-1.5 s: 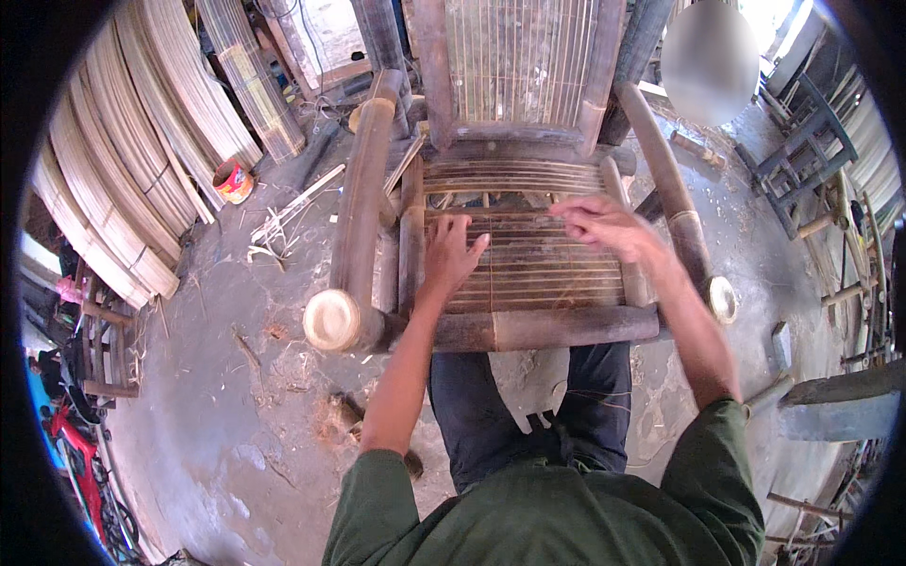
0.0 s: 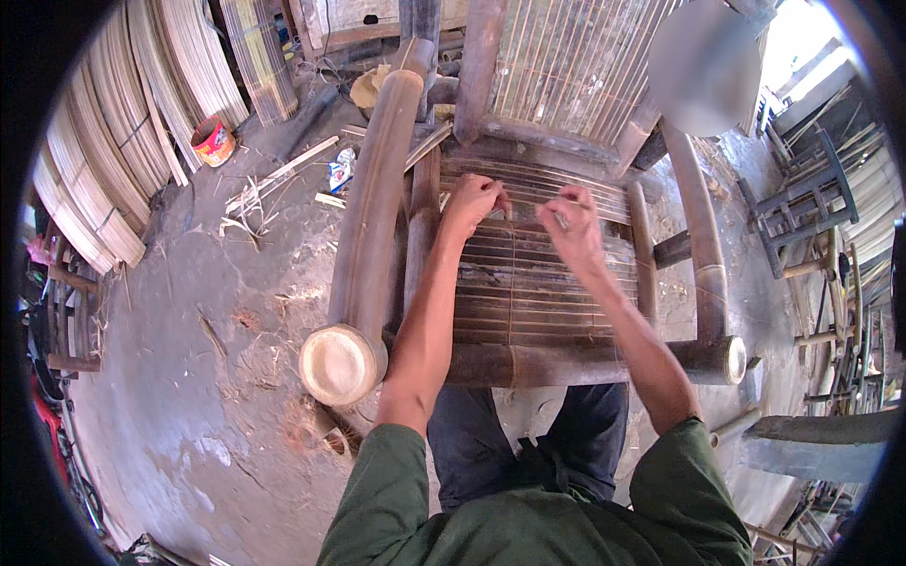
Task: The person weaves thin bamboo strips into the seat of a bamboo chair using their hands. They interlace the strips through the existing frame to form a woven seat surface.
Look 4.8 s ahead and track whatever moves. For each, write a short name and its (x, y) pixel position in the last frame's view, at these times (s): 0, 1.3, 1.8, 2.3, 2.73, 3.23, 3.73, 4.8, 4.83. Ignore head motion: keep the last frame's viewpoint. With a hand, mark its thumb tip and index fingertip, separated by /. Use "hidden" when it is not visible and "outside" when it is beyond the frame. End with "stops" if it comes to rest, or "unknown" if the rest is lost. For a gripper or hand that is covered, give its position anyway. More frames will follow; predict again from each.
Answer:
thin bamboo weaving strip: (521, 202) (533, 201) (520, 188) (517, 209) (527, 215) (524, 262) stops
thin bamboo weaving strip: (595, 323) (595, 323) (595, 323) (595, 323) (595, 323) (600, 403) (594, 276) (564, 267) (564, 267)
left hand: (502, 188)/(503, 199) (484, 170)/(475, 184) (511, 176)/(505, 175) (493, 223)/(491, 222) (499, 218)/(491, 217) (516, 209)/(512, 194) (520, 202)/(509, 198) (560, 213)/(547, 212) (562, 216)/(549, 216)
right hand: (545, 203)/(549, 199) (793, 271)/(788, 257) (516, 198)/(517, 196) (533, 175)/(527, 186) (580, 194)/(568, 205) (608, 462)/(611, 453) (608, 215)/(610, 219) (591, 223)/(592, 220) (593, 222)/(595, 220)

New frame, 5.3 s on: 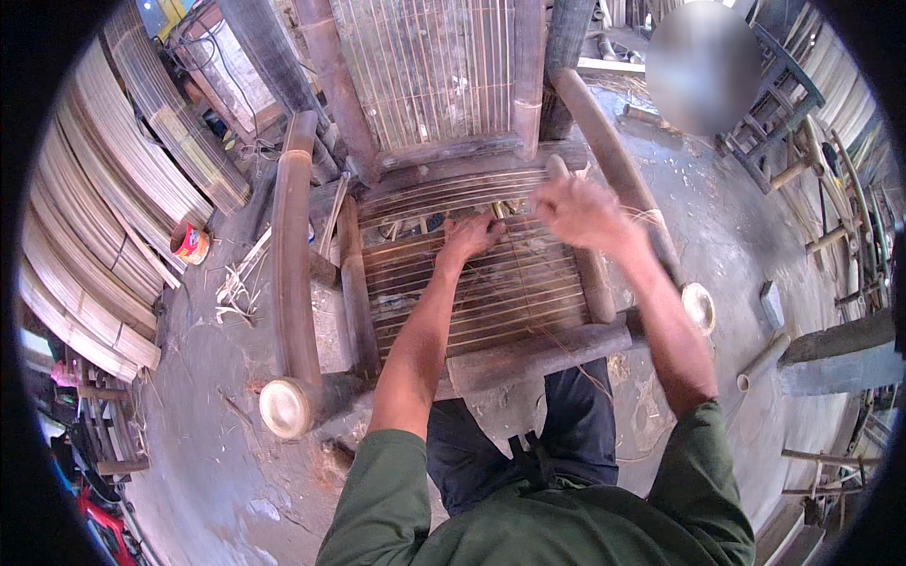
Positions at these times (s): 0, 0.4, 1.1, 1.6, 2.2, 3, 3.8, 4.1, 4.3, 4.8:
thin bamboo weaving strip: (531, 233) (523, 221) (495, 215) (548, 214) (442, 200) (479, 205) (494, 201) (497, 224) (498, 225) (450, 163)
left hand: (506, 226)/(493, 223) (499, 210)/(486, 212) (474, 194)/(483, 200) (573, 262)/(576, 244) (374, 24)/(404, 22) (485, 231)/(480, 231) (493, 201)/(493, 210) (491, 196)/(498, 205) (492, 194)/(497, 205) (479, 177)/(485, 183)
right hand: (541, 205)/(547, 202) (528, 199)/(533, 190) (498, 213)/(494, 217) (592, 121)/(564, 121) (532, 237)/(533, 227) (495, 185)/(496, 189) (509, 183)/(513, 186) (510, 222)/(515, 216) (513, 220)/(516, 218) (521, 215)/(519, 223)

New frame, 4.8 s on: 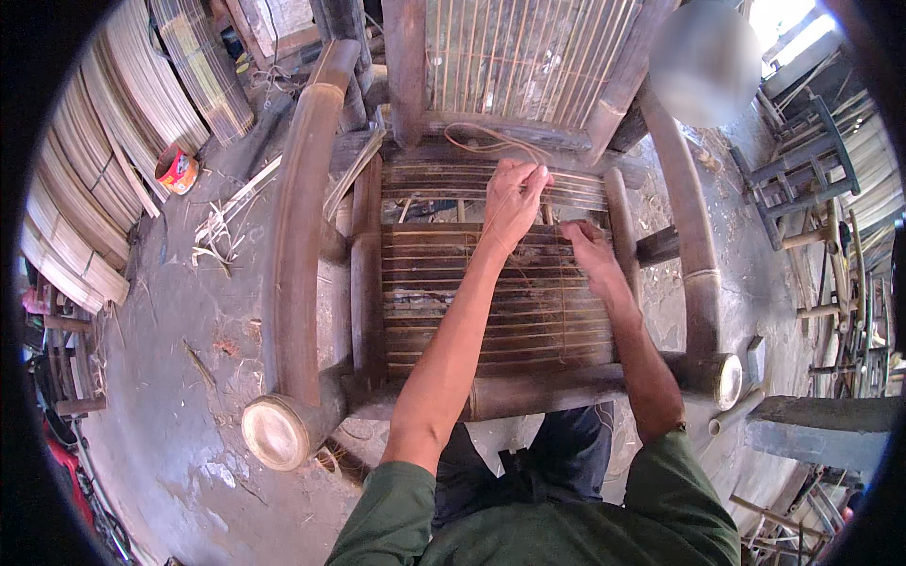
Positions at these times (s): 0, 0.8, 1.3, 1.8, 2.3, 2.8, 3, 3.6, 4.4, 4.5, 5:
thin bamboo weaving strip: (467, 255) (467, 255) (467, 255) (467, 255) (467, 255) (502, 271) (489, 259) (460, 191) (464, 214) (464, 213) (468, 220)
thin bamboo weaving strip: (517, 149) (531, 164) (532, 204) (652, 263) (558, 336) stops
left hand: (545, 173)/(546, 181) (548, 185)/(540, 184) (523, 225)/(523, 224) (635, 321)/(653, 282) (465, 206)/(455, 211) (457, 213)/(450, 216) (470, 228)/(454, 221) (451, 208)/(441, 216) (454, 185)/(466, 198) (459, 186)/(470, 200) (458, 198)/(450, 201)
right hand: (567, 223)/(561, 229) (565, 194)/(559, 200) (550, 181)/(549, 185) (717, 251)/(710, 242) (712, 464)/(699, 472) (513, 272)/(528, 261) (524, 273)/(527, 269) (482, 212)/(484, 205) (468, 219)/(464, 218) (482, 217)/(486, 218) (687, 197)/(673, 206)

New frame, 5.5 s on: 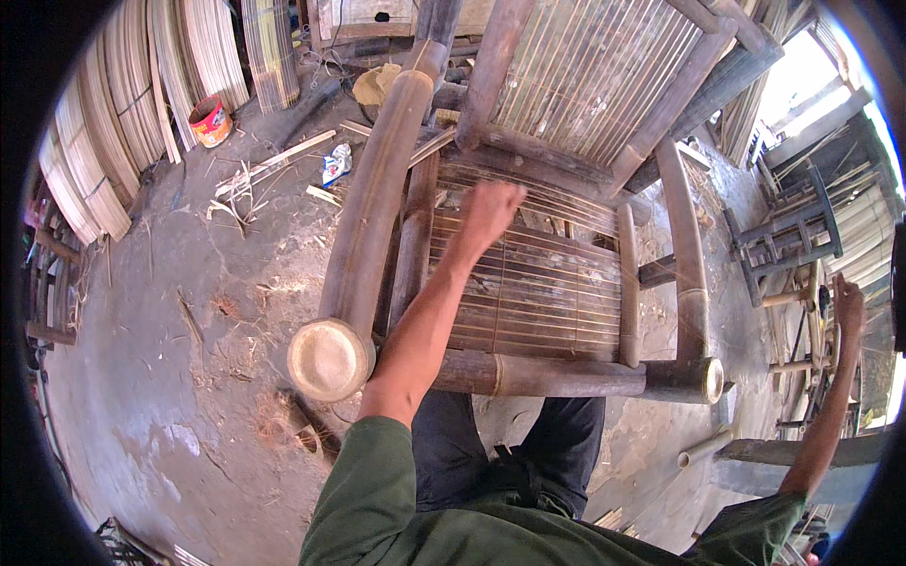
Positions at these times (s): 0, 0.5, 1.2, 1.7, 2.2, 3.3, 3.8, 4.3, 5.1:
thin bamboo weaving strip: (545, 205) (485, 190) (499, 218) (506, 180) (498, 203) (490, 195) (500, 199) (467, 262) (467, 262)
thin bamboo weaving strip: (576, 318) (576, 318) (576, 318) (576, 318) (576, 318) (576, 318) (576, 318) (571, 317) (525, 444)
left hand: (525, 191)/(511, 203) (487, 167)/(473, 179) (471, 219)/(469, 217) (496, 197)/(488, 200) (493, 198)/(485, 200) (490, 175)/(483, 183) (499, 180)/(490, 182) (538, 200)/(535, 210) (529, 454)/(521, 446)
right hand: (840, 276)/(844, 282) (476, 209)/(478, 201) (517, 190)/(519, 200) (517, 180)/(512, 188) (501, 219)/(502, 216) (500, 228)/(490, 212) (511, 224)/(503, 223) (581, 327)/(564, 320) (617, 471)/(614, 462)

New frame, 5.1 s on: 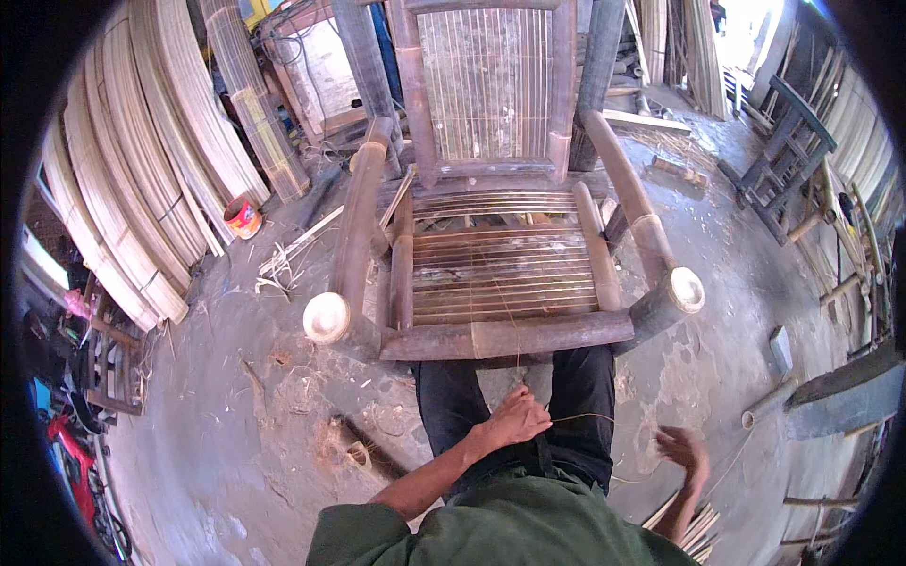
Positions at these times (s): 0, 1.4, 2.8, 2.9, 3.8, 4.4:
thin bamboo weaving strip: (545, 417) (542, 277) (542, 277) (542, 277) (542, 277) hidden
left hand: (549, 427)/(543, 422) (522, 227)/(508, 210) (516, 223)/(511, 226) (515, 224)/(510, 226) (531, 229)/(527, 233) (537, 234)/(536, 217)
right hand: (659, 442)/(658, 434) (594, 306)/(594, 304) (578, 312)/(580, 302) (581, 312)/(580, 304) (559, 231)/(561, 214) (546, 233)/(552, 240)

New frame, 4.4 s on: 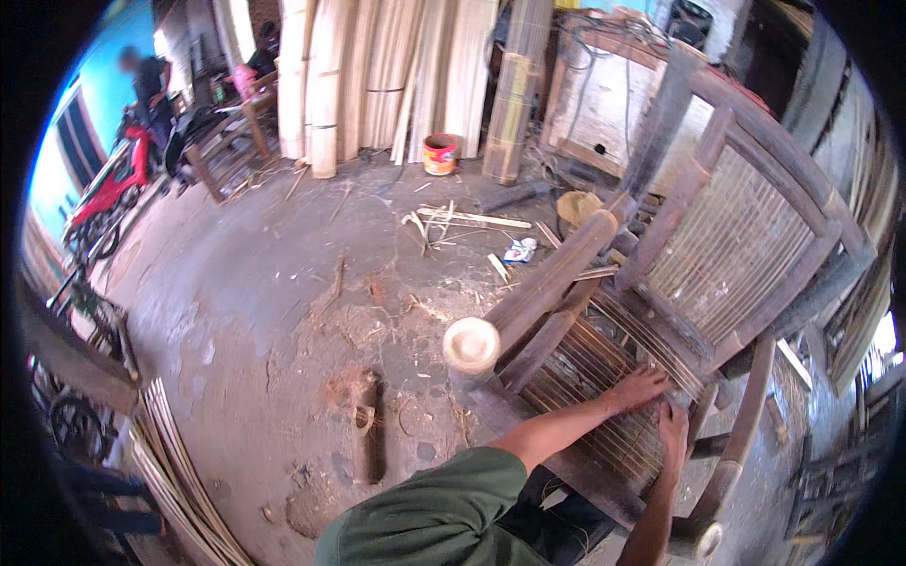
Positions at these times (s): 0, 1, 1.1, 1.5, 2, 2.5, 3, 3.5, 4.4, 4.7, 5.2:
thin bamboo weaving strip: hidden (625, 438) (626, 438) (622, 443) (649, 414) (688, 389) (671, 377) (657, 382) (689, 372) (685, 370) (680, 359)
left hand: (657, 396)/(668, 384) (618, 437)/(599, 459) (619, 438)/(599, 458) (618, 451)/(604, 461) (659, 371)/(656, 366) (652, 379)/(645, 374) (650, 374)/(639, 370) (656, 373)/(647, 368) (663, 357)/(657, 367) (662, 372)/(657, 364) (667, 354)/(666, 363)
right hand: (665, 404)/(662, 411) (651, 404)/(639, 411) (651, 405)/(638, 411) (644, 407)/(634, 409) (655, 419)/(650, 412) (714, 382)/(708, 382) (690, 383)/(696, 382) (660, 380)/(653, 382) (736, 366)/(733, 371) (871, 383)/(865, 376) (750, 385)/(748, 376)

